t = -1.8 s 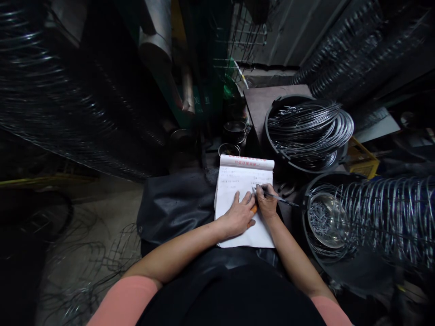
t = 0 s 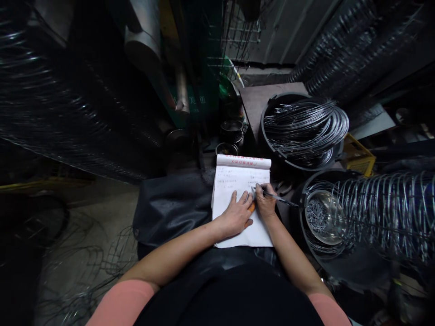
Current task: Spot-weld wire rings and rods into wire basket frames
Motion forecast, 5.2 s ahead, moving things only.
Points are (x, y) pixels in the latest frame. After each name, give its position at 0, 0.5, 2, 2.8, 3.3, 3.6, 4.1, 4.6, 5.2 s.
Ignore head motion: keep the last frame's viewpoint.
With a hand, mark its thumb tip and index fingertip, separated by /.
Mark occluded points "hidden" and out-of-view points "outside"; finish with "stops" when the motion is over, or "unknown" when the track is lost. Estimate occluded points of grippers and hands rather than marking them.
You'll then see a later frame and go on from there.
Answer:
black pen: (272, 197) (272, 196) (278, 198) stops
left hand: (252, 221)/(252, 207) (252, 221)/(252, 206) (257, 217)/(257, 202) stops
right hand: (258, 185)/(259, 191) (258, 185)/(259, 191) (264, 187)/(264, 191) (262, 187)/(263, 191) (264, 188)/(263, 192) stops

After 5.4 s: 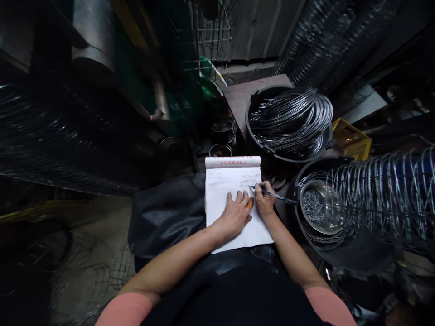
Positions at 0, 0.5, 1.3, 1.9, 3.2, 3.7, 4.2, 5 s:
black pen: (271, 194) (272, 193) (272, 194) (272, 193) (243, 184) (225, 189) (243, 188) hidden
left hand: (251, 216)/(252, 198) (251, 216)/(253, 198) (251, 216)/(253, 198) (251, 215)/(253, 198) (217, 199)/(216, 195) (218, 199)/(215, 194) (217, 200)/(216, 194) (221, 201)/(219, 192)
right hand: (258, 185)/(258, 189) (259, 185)/(259, 188) (259, 185)/(259, 189) (259, 185)/(259, 190) (228, 185)/(230, 187) (211, 190)/(214, 191) (229, 188)/(232, 190) unknown

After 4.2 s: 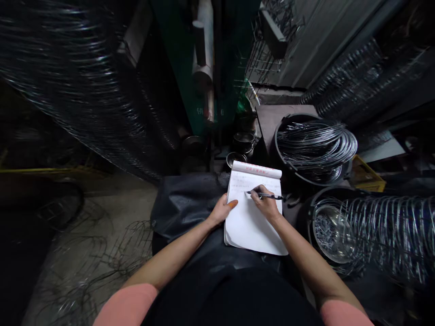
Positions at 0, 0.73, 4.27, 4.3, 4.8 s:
left hand: (240, 200)/(236, 195) (244, 202)/(240, 194) (173, 171)/(169, 164) (173, 171)/(170, 164) unknown

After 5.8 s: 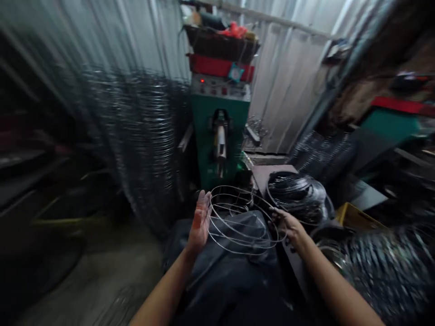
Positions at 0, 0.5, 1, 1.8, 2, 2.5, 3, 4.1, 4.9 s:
wire basket frame: (243, 220) (225, 223) (232, 221) (221, 208) (215, 206) (216, 214) (222, 204) (218, 212) (212, 209)
curved wire rod: hidden hidden hidden hidden hidden hidden hidden (327, 170) (233, 194)
left hand: (198, 207)/(204, 192) (199, 198)/(202, 200) (204, 199)/(206, 198) (215, 204)/(209, 201) (213, 205)/(206, 202) (217, 211)/(211, 210) (221, 198)/(216, 197) (215, 212)/(212, 204) (196, 196)/(209, 204)

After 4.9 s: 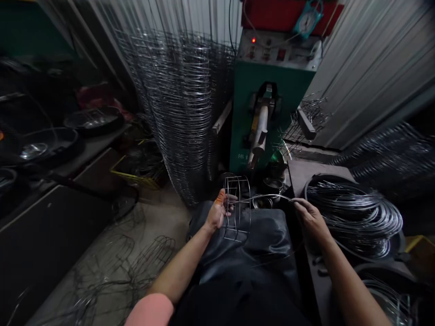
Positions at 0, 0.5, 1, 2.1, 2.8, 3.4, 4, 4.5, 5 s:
wire basket frame: (237, 208) (235, 209) (225, 193) (230, 183) (238, 182) (239, 182) (239, 182) (240, 182) (241, 178)
curved wire rod: (265, 197) (261, 197) (247, 197) (258, 182) (257, 177) (257, 175) (257, 173) (271, 182) (256, 172)
left hand: (223, 190)/(236, 200) (236, 198)/(231, 204) (223, 185)/(217, 191) (232, 172)/(226, 177) (240, 169)/(234, 174) (242, 168)/(236, 173) (243, 166)/(236, 171) stops
right hand: (294, 204)/(290, 202) (288, 200)/(283, 199) (267, 194)/(257, 189) (281, 179)/(276, 178) (274, 175)/(271, 175) (273, 173)/(270, 174) (272, 172)/(270, 173) (267, 171)/(263, 173) (263, 174)/(259, 174)

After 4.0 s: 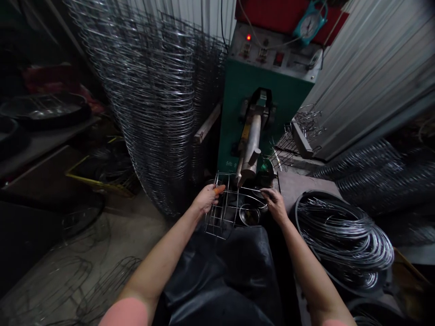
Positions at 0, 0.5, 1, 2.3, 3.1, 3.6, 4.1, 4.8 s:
wire basket frame: (223, 206) (224, 206) (225, 202) (226, 198) (214, 216) (214, 279) (227, 248) (227, 216)
curved wire rod: (245, 194) (261, 209) (244, 195) (244, 190) (244, 206) (263, 192) (256, 225) (253, 207)
left hand: (228, 186)/(220, 190) (228, 186)/(221, 190) (229, 186)/(223, 188) (229, 179)/(220, 182) (217, 200)/(213, 200) (198, 236)/(206, 241) (211, 238)/(208, 225) (227, 215)/(219, 202)
right hand: (262, 193)/(259, 193) (257, 197)/(252, 197) (252, 197)/(247, 196) (259, 191)/(256, 192) (273, 207)/(269, 198) (249, 284)/(242, 279) (257, 256)/(250, 258) (267, 216)/(269, 204)

